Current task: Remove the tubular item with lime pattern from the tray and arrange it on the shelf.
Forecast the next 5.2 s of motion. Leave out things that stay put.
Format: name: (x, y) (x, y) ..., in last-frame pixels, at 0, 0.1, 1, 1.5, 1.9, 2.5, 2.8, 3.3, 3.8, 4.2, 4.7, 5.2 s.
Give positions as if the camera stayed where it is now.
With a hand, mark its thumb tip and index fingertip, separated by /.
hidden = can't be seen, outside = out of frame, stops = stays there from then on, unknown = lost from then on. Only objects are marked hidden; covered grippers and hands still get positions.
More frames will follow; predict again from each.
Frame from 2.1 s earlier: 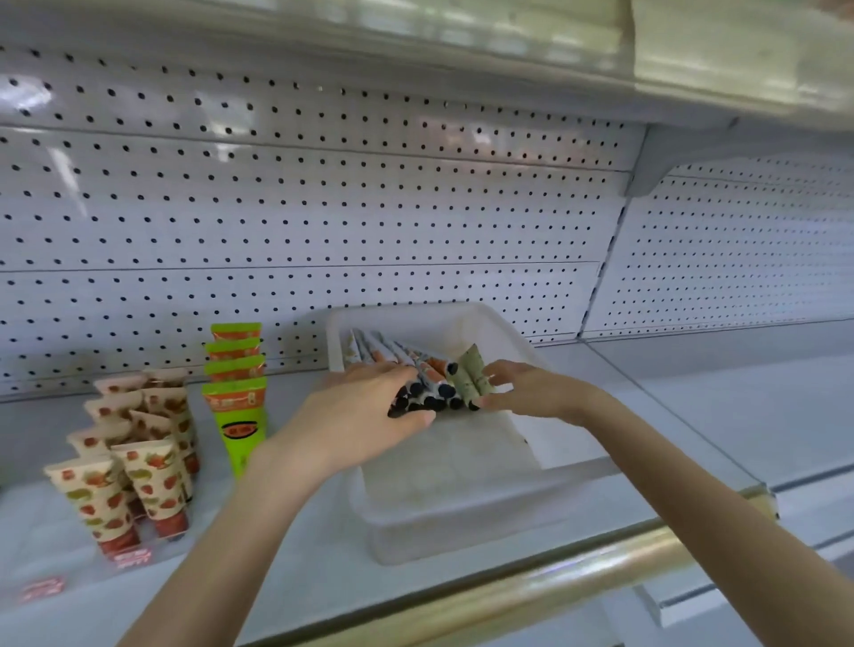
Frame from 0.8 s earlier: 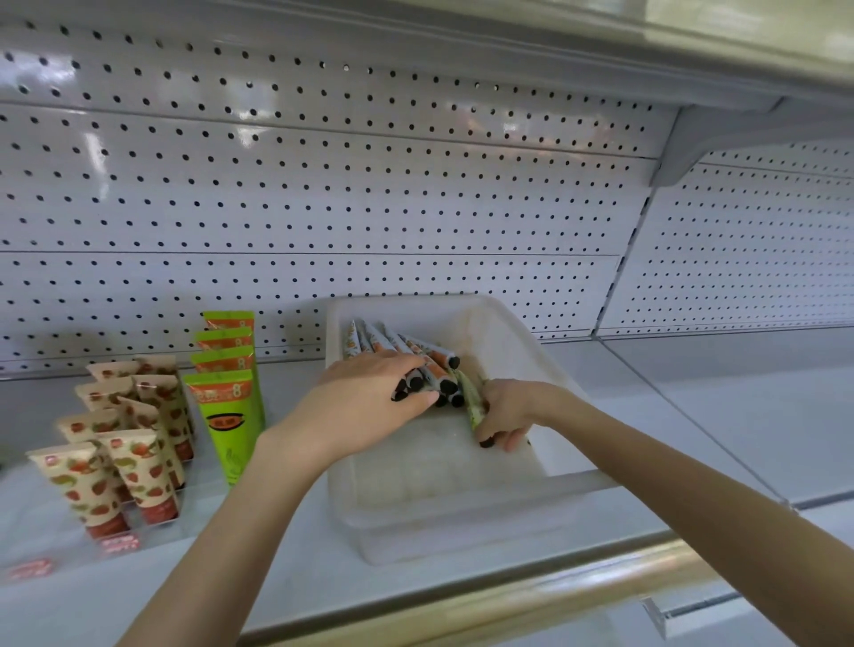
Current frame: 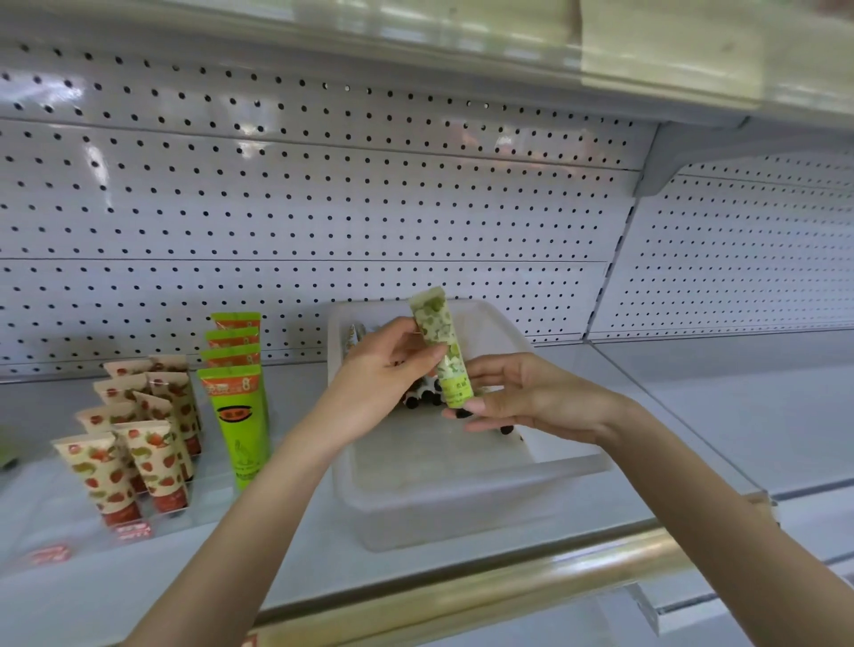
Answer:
lime-pattern tube: (443, 351) (440, 352) (407, 353) (395, 349) (370, 341) (175, 391) (28, 484) outside outside outside outside outside
lime-pattern tube: (504, 427) (504, 427) (479, 405) (489, 414) (461, 356) (348, 362) (274, 388) (15, 415) outside outside outside outside
left hand: (444, 349)/(448, 333) (443, 347)/(444, 330) (417, 351)/(411, 332) (405, 345)/(399, 323) (383, 336)/(376, 317) (195, 379)/(189, 354) (57, 463)/(46, 432) outside outside outside outside outside
right hand: (466, 409)/(441, 387) (460, 412)/(434, 389) (489, 417)/(494, 402) (496, 429)/(510, 430) (468, 400)/(464, 367) (335, 413)/(347, 363) (262, 427)/(270, 388) outside/(12, 392) outside outside outside outside

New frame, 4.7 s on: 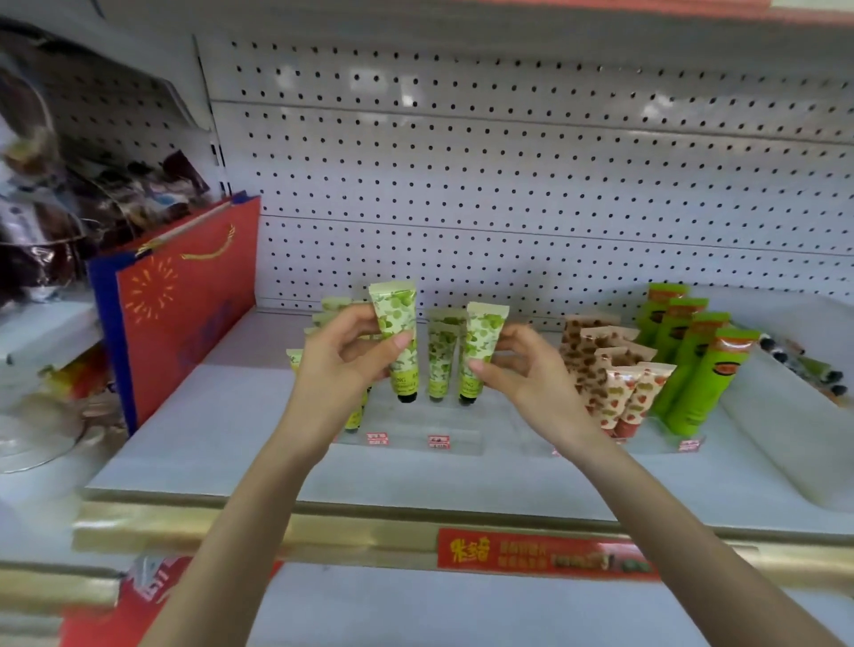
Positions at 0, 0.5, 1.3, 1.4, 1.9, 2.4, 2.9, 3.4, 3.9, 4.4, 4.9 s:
lime-pattern tube: (398, 340) (369, 343) (372, 345) (376, 348) (426, 369) (453, 384) (478, 366) (470, 380) stops
lime-pattern tube: (479, 351) (438, 367) (436, 378) stops
left hand: (408, 333)/(406, 314) (381, 338)/(375, 312) (383, 340)/(381, 320) (387, 344)/(384, 322) (436, 367)/(444, 340) (468, 386)/(451, 351) (442, 470)/(438, 402) (434, 471)/(423, 413) (438, 456)/(441, 386) (554, 428)/(542, 342) (772, 458)/(699, 341)
right hand: (467, 359)/(477, 333) (429, 376)/(446, 357) (426, 386)/(441, 362) (430, 384)/(447, 359) (493, 328)/(482, 325) (463, 364)/(465, 340) (480, 348)/(484, 330) (469, 363)/(473, 346) (484, 363)/(488, 346) (607, 433)/(628, 373) outside/(843, 396)

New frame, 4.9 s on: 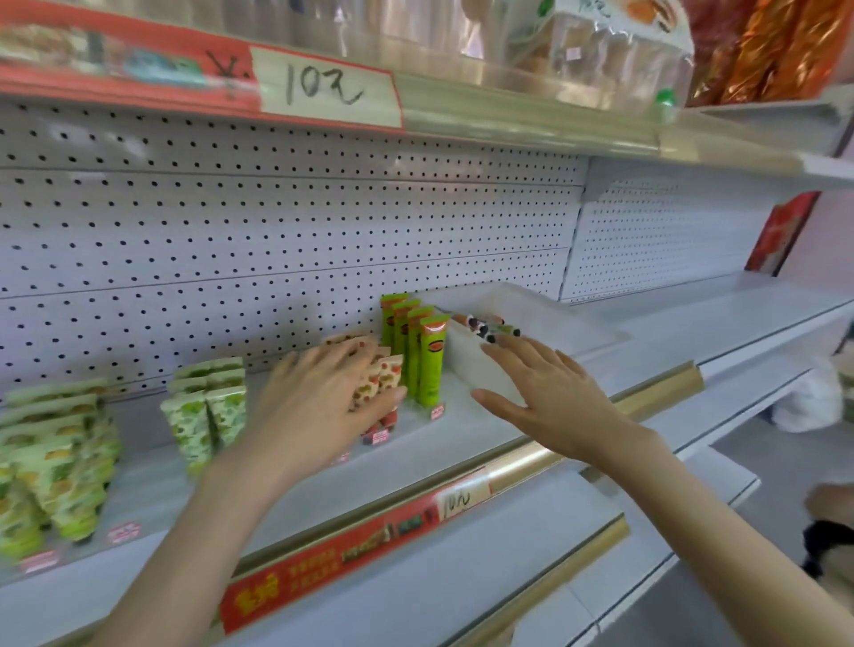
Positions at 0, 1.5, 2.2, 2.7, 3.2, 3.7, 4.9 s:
lime-pattern tube: hidden (513, 326) (522, 335) (519, 323) (492, 280) (498, 269) (486, 285)
lime-pattern tube: hidden hidden hidden hidden (516, 321) (516, 321) (498, 345)
left hand: (410, 395)/(387, 330) (529, 313)/(506, 299) (523, 306)/(503, 304) (521, 300)/(501, 293) (496, 284)/(485, 281) (507, 269)/(502, 266) (489, 279)/(485, 277)
right hand: (475, 392)/(477, 343) (518, 318)/(508, 309) (519, 338)/(520, 330) (523, 329)/(532, 322) (497, 299)/(502, 288) (499, 293)/(499, 284) (501, 346)/(511, 346)

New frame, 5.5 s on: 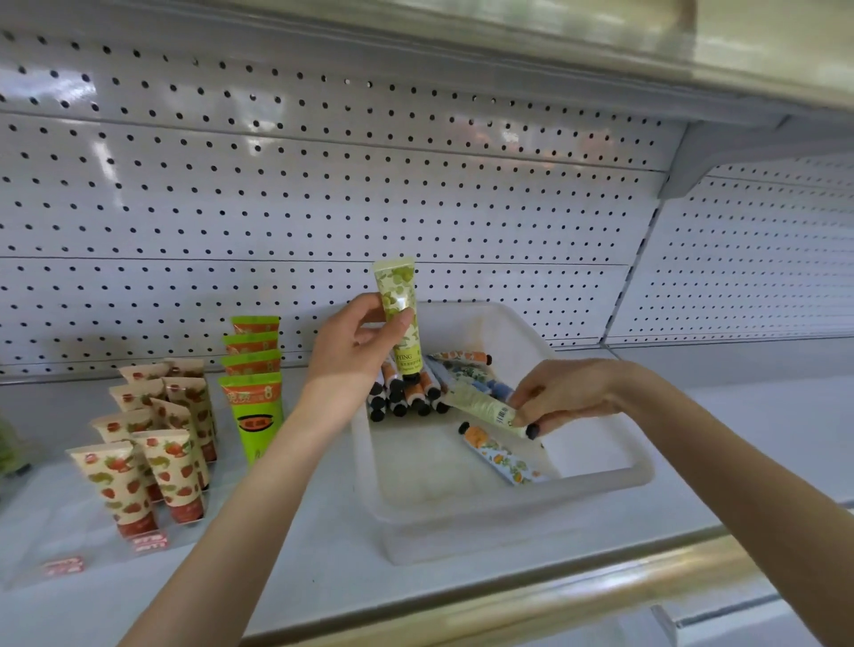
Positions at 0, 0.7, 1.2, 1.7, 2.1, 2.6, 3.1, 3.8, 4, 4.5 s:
lime-pattern tube: (400, 319) (357, 355) (320, 432) outside outside outside outside outside outside outside
lime-pattern tube: (486, 408) (456, 357) (467, 373) (286, 452) outside outside outside outside outside outside
left hand: (407, 307)/(407, 302) (368, 342)/(374, 330) (328, 408)/(337, 402) (26, 490)/(34, 499) outside outside outside outside outside outside
right hand: (514, 420)/(511, 419) (447, 396)/(451, 374) (447, 406)/(440, 381) (268, 486)/(237, 443) outside outside outside outside outside outside

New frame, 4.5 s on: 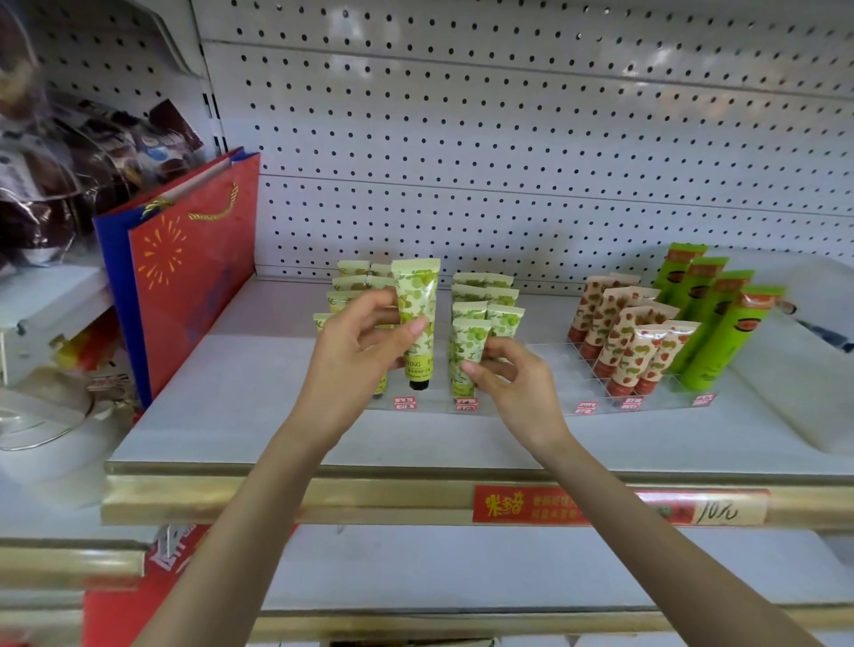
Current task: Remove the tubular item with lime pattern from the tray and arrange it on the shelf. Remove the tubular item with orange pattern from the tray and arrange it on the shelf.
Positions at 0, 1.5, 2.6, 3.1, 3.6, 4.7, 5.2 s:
lime-pattern tube: (418, 323) (500, 359) (504, 364) (503, 365) (502, 367) (502, 367) hidden
left hand: (425, 317)/(421, 298) (510, 362)/(508, 339) (472, 446)/(453, 377) (473, 446)/(458, 375) (503, 427)/(494, 340) outside outside
right hand: (463, 359)/(474, 342) (517, 342)/(517, 312) (503, 347)/(508, 327) (516, 347)/(519, 326) (571, 412)/(580, 352) outside outside

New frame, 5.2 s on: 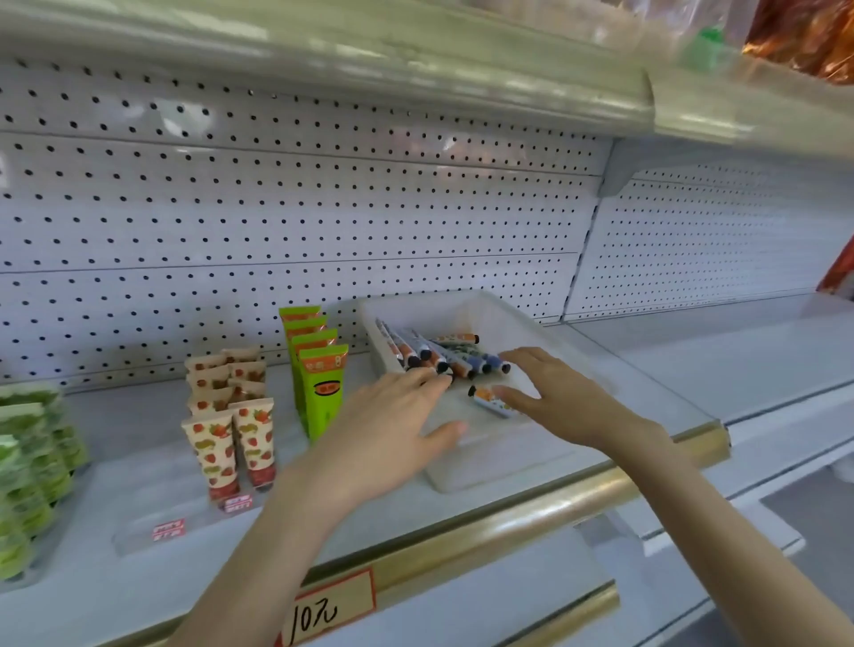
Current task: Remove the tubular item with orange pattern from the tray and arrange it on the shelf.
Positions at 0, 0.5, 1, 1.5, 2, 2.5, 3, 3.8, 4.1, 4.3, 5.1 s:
orange-pattern tube: (492, 402) (492, 402) (502, 409) (482, 374) (464, 323) (445, 317) (420, 312) (419, 303) (418, 300) (429, 307) (335, 409)
orange-pattern tube: hidden hidden hidden hidden hidden (444, 350) (444, 350) (465, 315) (478, 297) (487, 303) (434, 391)
left hand: (472, 414)/(460, 357) (497, 363)/(476, 331) (486, 357)/(468, 332) (473, 357)/(460, 328) (460, 340)/(458, 337) (448, 334)/(445, 327) (427, 328)/(426, 314) (426, 321)/(420, 296) (428, 316)/(417, 291) (437, 322)/(428, 292) (346, 411)/(340, 388)
right hand: (491, 382)/(492, 347) (508, 347)/(494, 317) (518, 424)/(513, 406) (485, 366)/(484, 357) (466, 292)/(463, 297) (458, 267)/(452, 270) (428, 347)/(423, 333) (459, 323)/(458, 320) (470, 304)/(463, 297) (476, 310)/(470, 296) (416, 380)/(407, 366)

